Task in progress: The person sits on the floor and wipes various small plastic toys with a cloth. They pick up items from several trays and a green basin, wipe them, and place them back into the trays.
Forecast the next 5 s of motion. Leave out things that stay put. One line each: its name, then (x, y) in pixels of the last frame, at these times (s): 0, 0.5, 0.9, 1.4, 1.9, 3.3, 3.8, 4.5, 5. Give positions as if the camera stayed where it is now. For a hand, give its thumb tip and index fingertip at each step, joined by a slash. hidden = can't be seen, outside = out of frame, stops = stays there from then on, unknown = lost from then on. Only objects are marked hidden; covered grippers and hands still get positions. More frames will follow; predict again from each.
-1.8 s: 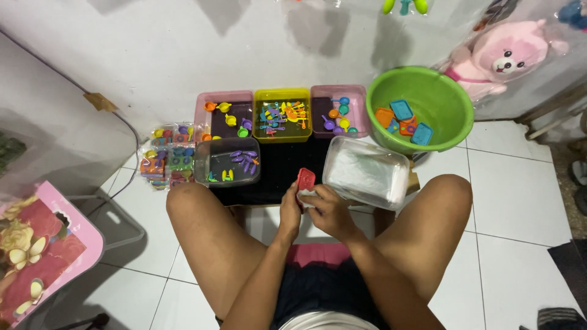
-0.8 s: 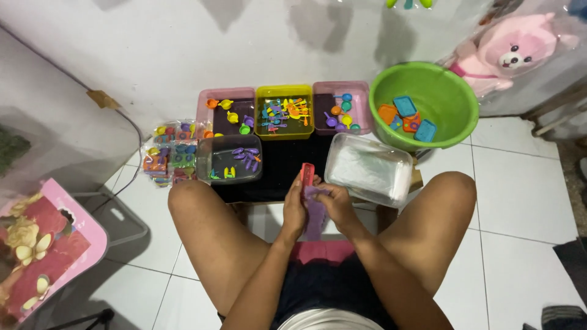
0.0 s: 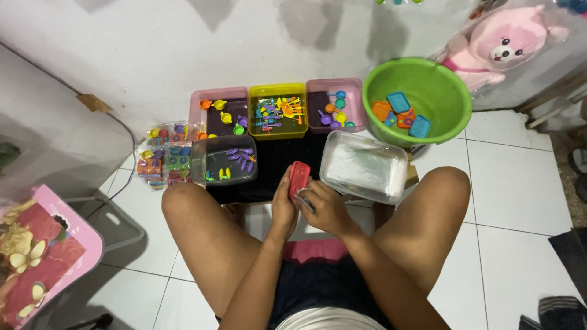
red toy stove: (299, 179) (299, 184) (297, 186) (306, 178) (301, 178) (313, 174) (309, 172) (301, 173) (308, 173)
purple and white cloth: (305, 200) (306, 211) (308, 199) (309, 205) (316, 194) (314, 203) (307, 200) (300, 193) (304, 189)
left hand: (284, 179)/(289, 166) (284, 176)/(297, 166) (280, 175)/(297, 168) (292, 176)/(306, 171) (286, 172)/(305, 171) (294, 179)/(304, 181) (293, 179)/(300, 190) (284, 178)/(290, 186) (292, 180)/(294, 188)
right hand: (299, 203)/(298, 198) (300, 205)/(297, 202) (305, 202)/(296, 199) (301, 197)/(301, 195) (309, 191)/(306, 187) (311, 190)/(310, 186) (304, 195)/(301, 191) (305, 196)/(293, 192) (305, 192)/(294, 188)

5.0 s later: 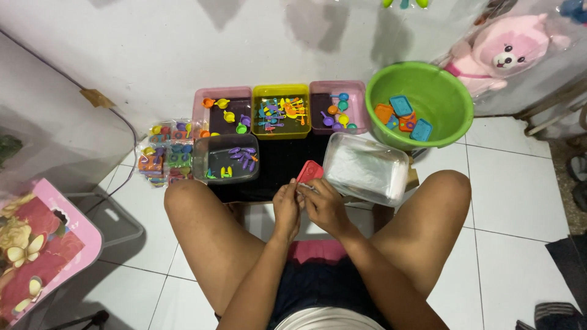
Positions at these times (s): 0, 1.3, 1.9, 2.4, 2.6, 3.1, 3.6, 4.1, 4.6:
purple and white cloth: (305, 190) (318, 202) (318, 187) (315, 191) (308, 200) (307, 195) (309, 189) (313, 198) (307, 198)
left hand: (292, 181)/(295, 189) (299, 182)/(307, 181) (296, 183)/(306, 186) (295, 182)/(305, 181) (292, 184)/(300, 183) (291, 184)/(301, 184) (297, 181)/(308, 189) (292, 181)/(303, 196) (289, 180)/(301, 192)
right hand: (306, 193)/(295, 189) (319, 185)/(312, 179) (314, 187)/(309, 184) (313, 191)/(308, 189) (309, 194)/(304, 192) (307, 197)/(301, 193) (310, 193)/(307, 190) (310, 190)/(306, 187) (305, 198)/(300, 195)

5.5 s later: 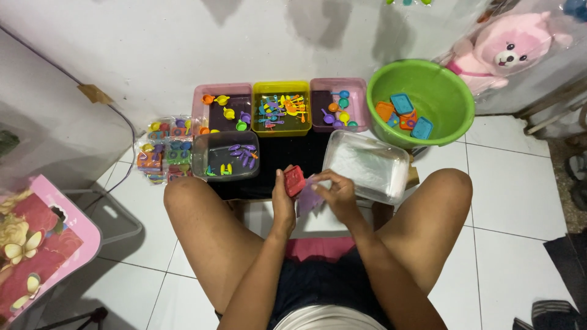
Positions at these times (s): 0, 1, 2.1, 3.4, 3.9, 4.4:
red toy stove: (294, 181) (302, 185) (302, 184) (307, 185) (313, 190) (313, 192)
purple and white cloth: (309, 196) (308, 198) (317, 188) (319, 199) (324, 193) (325, 197)
left hand: (279, 170)/(292, 165) (285, 175)/(304, 171) (283, 175)/(299, 165) (295, 179)/(309, 170) (307, 183)/(318, 175) (308, 185)/(319, 176)
right hand: (310, 190)/(310, 184) (305, 192)/(301, 192) (317, 183)/(309, 177) (313, 189)/(316, 177) (319, 183)/(320, 176) (321, 186)/(319, 183)

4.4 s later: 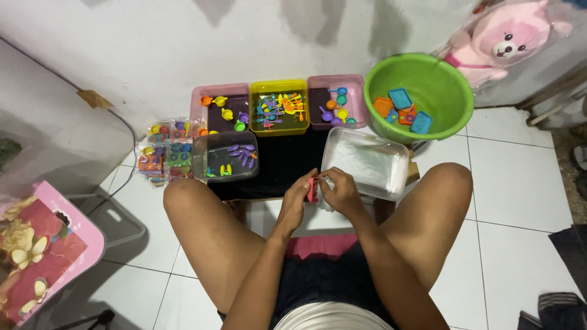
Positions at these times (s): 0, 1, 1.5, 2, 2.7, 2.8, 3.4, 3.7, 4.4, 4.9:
red toy stove: (312, 190) (312, 184) (312, 196) (302, 190) hidden hidden hidden (285, 81) (306, 110) (305, 125)
purple and white cloth: (325, 194) (321, 197) (322, 191) (325, 183) (320, 164) (320, 156) (298, 94) (293, 96) (312, 124) (305, 107)
left hand: (307, 183)/(318, 173) (307, 176)/(318, 180) (308, 175)/(312, 204) (300, 168)/(309, 182) (297, 141)/(317, 144) (301, 131)/(318, 135) (282, 88)/(292, 97) (276, 89)/(292, 88) (302, 108)/(295, 93) (297, 114)/(305, 114)
right hand: (320, 183)/(318, 180) (312, 187)/(317, 177) (320, 183)/(317, 182) (331, 168)/(329, 164) (322, 132)/(320, 128) (321, 126)/(322, 124) (297, 125)/(297, 90) (308, 119)/(292, 96) (319, 124)/(310, 97) (312, 118)/(299, 99)

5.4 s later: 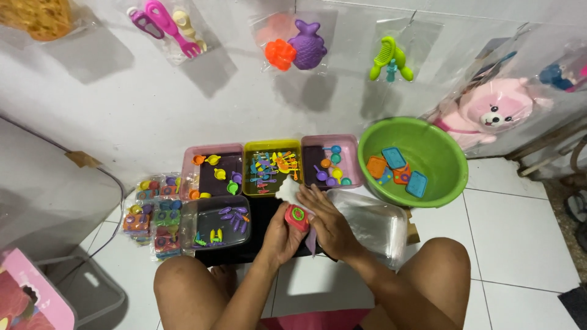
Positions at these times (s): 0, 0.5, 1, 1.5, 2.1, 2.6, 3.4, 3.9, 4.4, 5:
purple and white cloth: (297, 199) (288, 206) (290, 205) (306, 205) (327, 207) (347, 197) (268, 212) (257, 201) (262, 197) (297, 211)
small purple toy pan: (331, 182) (331, 182) (331, 182) (331, 182) (331, 182) (331, 182) (331, 182) hidden hidden (306, 197)
left hand: (288, 200)/(299, 202) (281, 199)/(296, 195) (290, 200)/(302, 197) (301, 209)/(303, 201) (286, 204)/(294, 197) (293, 218)/(294, 214) (281, 208)/(280, 199) (210, 235)/(211, 225) (281, 193)/(280, 183) (294, 201)/(290, 190)
right hand: (311, 215)/(295, 194) (297, 232)/(279, 216) (300, 229)/(283, 213) (318, 216)/(301, 196) (337, 193)/(333, 191) (364, 176)/(352, 179) (330, 164)/(331, 160) (332, 177)/(336, 175) (330, 166)/(330, 164) (309, 202)/(309, 195)

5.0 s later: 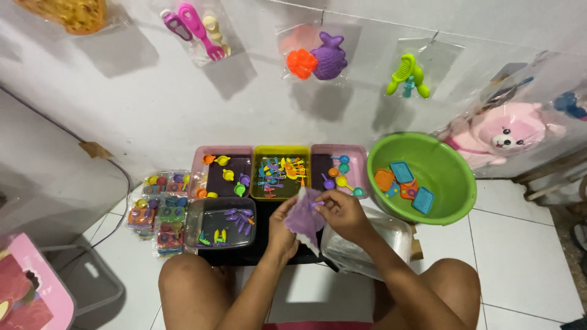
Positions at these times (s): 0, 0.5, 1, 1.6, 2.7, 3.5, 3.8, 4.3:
purple and white cloth: (305, 218) (319, 221) (304, 216) (316, 233) (318, 225) (313, 221) (309, 215) (299, 210)
small purple toy pan: (314, 204) hidden hidden hidden hidden hidden (315, 209) (299, 197)
left hand: (302, 208)/(299, 197) (315, 219)/(315, 201) (296, 207)/(298, 196) (317, 222)/(321, 211) (311, 217)/(322, 207) (302, 214)/(314, 201) (300, 209)/(304, 198) (301, 208)/(304, 203)
right hand: (319, 210)/(319, 203) (322, 207)/(318, 202) (311, 216)/(310, 211) (326, 208)/(322, 205) (327, 207)/(325, 204) (326, 212)/(323, 207) (325, 216)/(321, 208) (308, 217)/(307, 213)

